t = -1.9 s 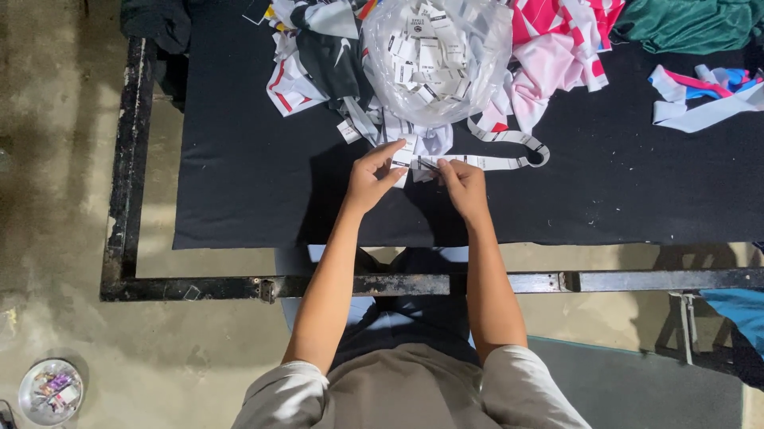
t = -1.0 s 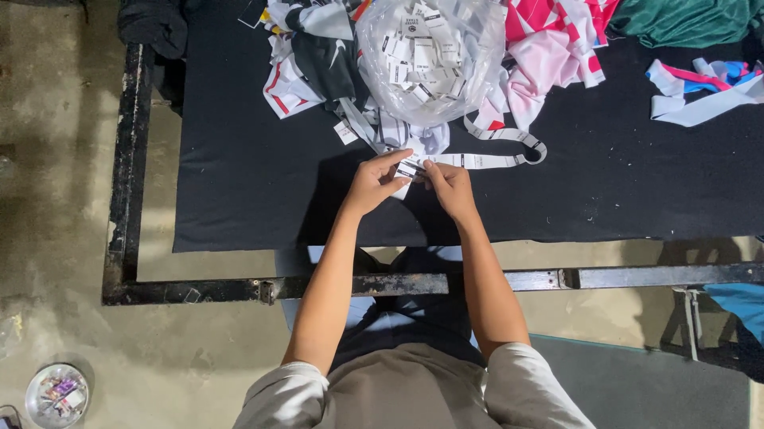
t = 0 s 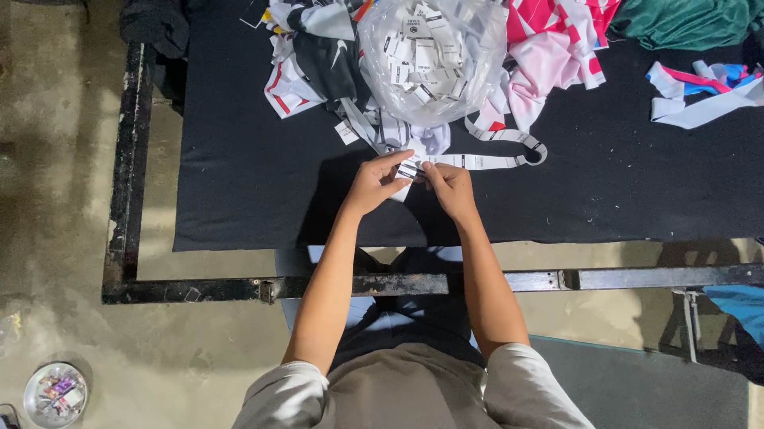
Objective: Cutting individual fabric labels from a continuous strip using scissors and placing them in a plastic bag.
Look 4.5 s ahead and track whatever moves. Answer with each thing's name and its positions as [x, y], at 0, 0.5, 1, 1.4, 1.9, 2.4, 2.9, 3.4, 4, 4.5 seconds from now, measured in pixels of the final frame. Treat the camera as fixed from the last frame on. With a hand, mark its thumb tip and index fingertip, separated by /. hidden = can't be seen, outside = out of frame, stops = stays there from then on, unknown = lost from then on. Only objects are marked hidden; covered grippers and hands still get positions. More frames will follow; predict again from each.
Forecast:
red-handled thread snips: [420, 170] [420, 169] [421, 171] [421, 170] [420, 169] [420, 170] [421, 170] [419, 171] [434, 165] [447, 161]
left hand: [409, 179]/[413, 151] [409, 179]/[412, 151] [409, 180]/[412, 151] [408, 179]/[411, 150] [407, 179]/[410, 150] [406, 179]/[410, 150] [407, 180]/[411, 151] [409, 182]/[413, 152] [405, 168]/[395, 136] [414, 170]/[408, 145]
right hand: [423, 160]/[427, 192] [422, 161]/[427, 192] [423, 161]/[428, 191] [424, 159]/[429, 191] [425, 161]/[431, 191] [424, 162]/[431, 192] [424, 164]/[429, 190] [421, 165]/[427, 189] [443, 153]/[436, 180] [424, 162]/[434, 180]

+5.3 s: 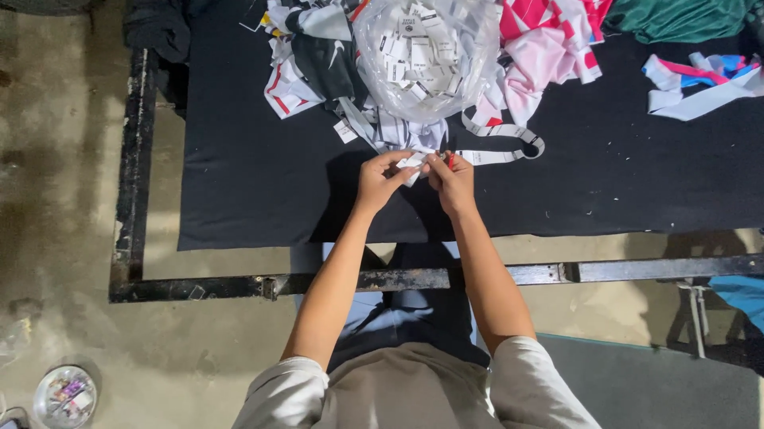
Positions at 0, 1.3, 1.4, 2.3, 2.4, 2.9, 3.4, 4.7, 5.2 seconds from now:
red-handled thread snips: [449, 157] [492, 99] [480, 70] [431, 149] [420, 169] [426, 171] [474, 156] [514, 157] [451, 167]
long white printed label strip: [485, 156] [458, 156] [456, 154] [485, 155] [481, 155] [477, 155] [441, 132] [429, 132] [419, 151]
cut white fabric labels: [418, 161] [452, 96] [443, 67] hidden hidden hidden hidden hidden hidden
left hand: [418, 168]/[414, 152] [390, 145]/[388, 139] [391, 146]/[388, 140] [388, 149]/[388, 134] [387, 150]/[388, 135] [392, 152]/[393, 134] [361, 137]/[359, 126] [301, 147]/[291, 137] [421, 167]/[413, 141]
right hand: [429, 153]/[433, 166] [472, 101]/[479, 111] [462, 72]/[467, 77] [415, 156]/[422, 129] [401, 177]/[402, 140] [407, 168]/[411, 133] [446, 157]/[456, 131] [492, 147]/[506, 126] [424, 169]/[420, 166]

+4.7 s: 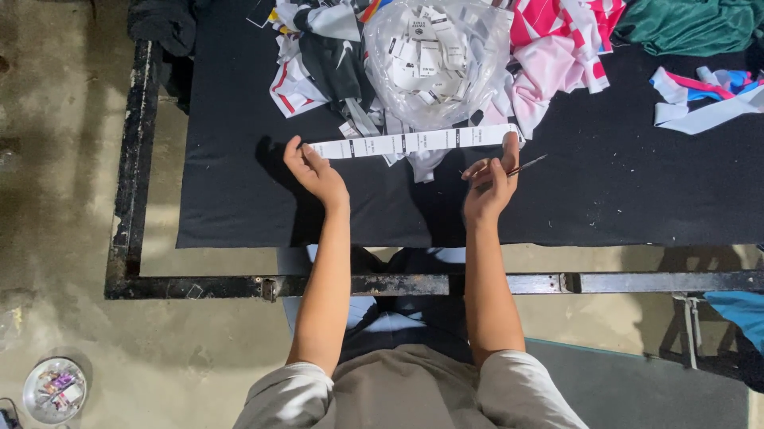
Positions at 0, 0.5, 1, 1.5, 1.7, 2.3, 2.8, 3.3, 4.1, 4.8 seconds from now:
red-handled thread snips: [521, 168] [457, 176] [497, 161] [550, 175] [530, 172] [433, 177] [438, 174] [436, 174] [438, 152] [438, 162]
long white printed label strip: [436, 139] [425, 158] [437, 151] [455, 160] [456, 150] [456, 152] [458, 152] [459, 151] [469, 149] [465, 146]
left hand: [305, 150]/[296, 139] [427, 174]/[420, 148] [406, 164]/[400, 173] [390, 160]/[385, 163] [383, 154]/[377, 147] [401, 162]/[401, 146] [411, 168]/[408, 150] [410, 167]/[408, 151] [397, 159]/[394, 138] [397, 160]/[391, 138]
right hand: [498, 157]/[513, 136] [430, 177]/[425, 174] [469, 163]/[473, 139] [532, 163]/[543, 148] [514, 153]/[519, 150] [414, 176]/[416, 164] [411, 175]/[414, 182] [409, 175]/[415, 185] [435, 163]/[437, 158] [446, 158]/[439, 179]

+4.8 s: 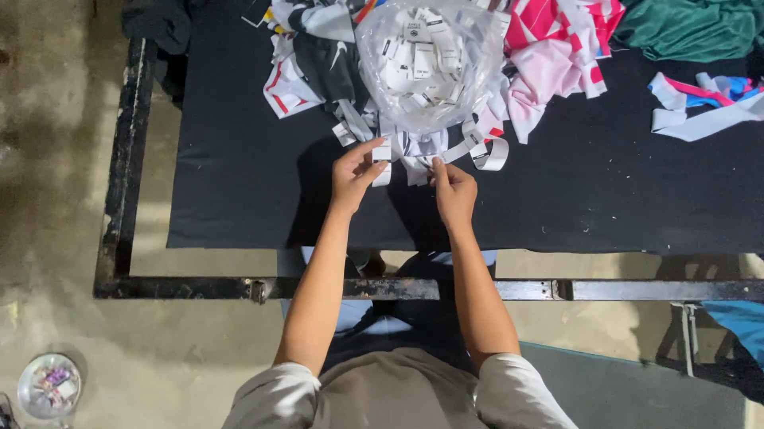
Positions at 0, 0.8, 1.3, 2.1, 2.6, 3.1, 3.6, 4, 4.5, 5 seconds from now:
red-handled thread snips: [430, 166] [428, 170] [422, 176] [417, 181] stops
left hand: [388, 164]/[382, 141] [390, 169]/[391, 143] [401, 182]/[407, 158] [401, 186]/[411, 161] stops
right hand: [437, 162]/[430, 183] [438, 161]/[434, 194] [433, 164]/[433, 198] [426, 166]/[431, 203] [426, 164]/[431, 203] [427, 165]/[431, 203] stops

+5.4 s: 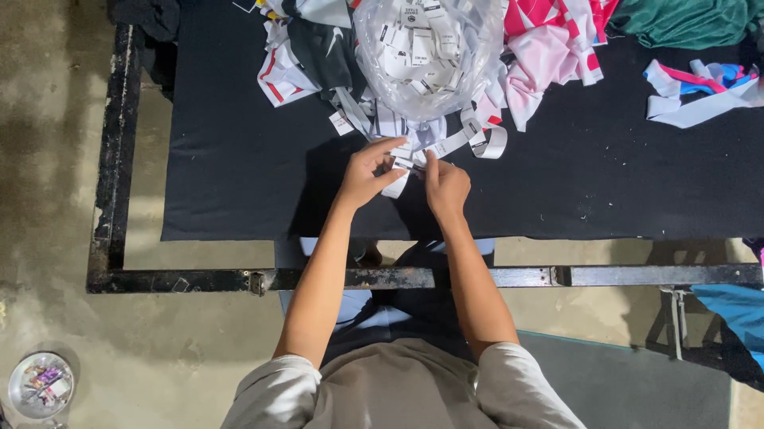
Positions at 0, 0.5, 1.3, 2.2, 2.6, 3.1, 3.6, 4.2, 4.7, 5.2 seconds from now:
red-handled thread snips: [417, 167] [434, 159] [451, 152] [439, 153] [440, 157] [438, 159] [451, 148] [465, 158] stops
left hand: [404, 171]/[406, 139] [409, 166]/[403, 140] [405, 160]/[402, 153] [406, 164]/[405, 147] [411, 163]/[402, 134] [394, 147]/[390, 129] [394, 153]/[381, 126] [407, 157]/[398, 132] [389, 147]/[375, 125] [404, 160]/[396, 135]
right hand: [430, 153]/[432, 188] [411, 162]/[418, 171] [433, 150]/[437, 159] [420, 157]/[425, 165] [423, 156]/[425, 159] [421, 157]/[422, 161] [435, 150]/[436, 134] [430, 152]/[437, 149] [438, 146]/[440, 146] [434, 152]/[439, 149]

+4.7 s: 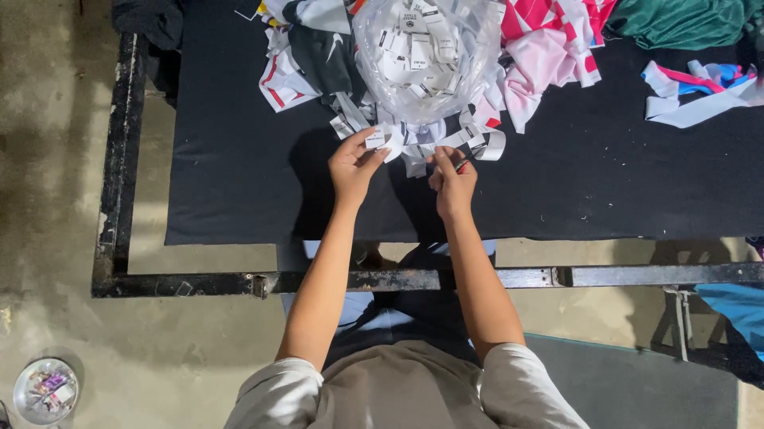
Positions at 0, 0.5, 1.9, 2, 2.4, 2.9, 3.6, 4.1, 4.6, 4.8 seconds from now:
red-handled thread snips: [467, 160] [462, 161] [445, 166] [452, 166] [454, 164] [459, 165] [455, 162] [444, 164] [474, 105] [460, 51]
long white printed label strip: [449, 142] [446, 144] [446, 143] [449, 143] [449, 144] [449, 145] [453, 146] [457, 144] [431, 163] [433, 162]
cut white fabric labels: hidden hidden hidden hidden hidden hidden [409, 154] [408, 161] [440, 91] [422, 53]
left hand: [388, 149]/[374, 128] [403, 163]/[395, 138] [382, 147]/[377, 135] [381, 144]/[381, 136] [390, 153]/[389, 145] [389, 144]/[390, 139] [395, 153]/[391, 156] [390, 150]/[388, 154] stops
right hand: [437, 149]/[439, 149] [433, 154]/[438, 151] [414, 165]/[419, 155] [422, 160]/[425, 156] [425, 156]/[427, 154] [427, 160]/[427, 156] [423, 158]/[426, 153] [423, 162]/[424, 157] [456, 104]/[453, 98] [440, 69]/[431, 68]

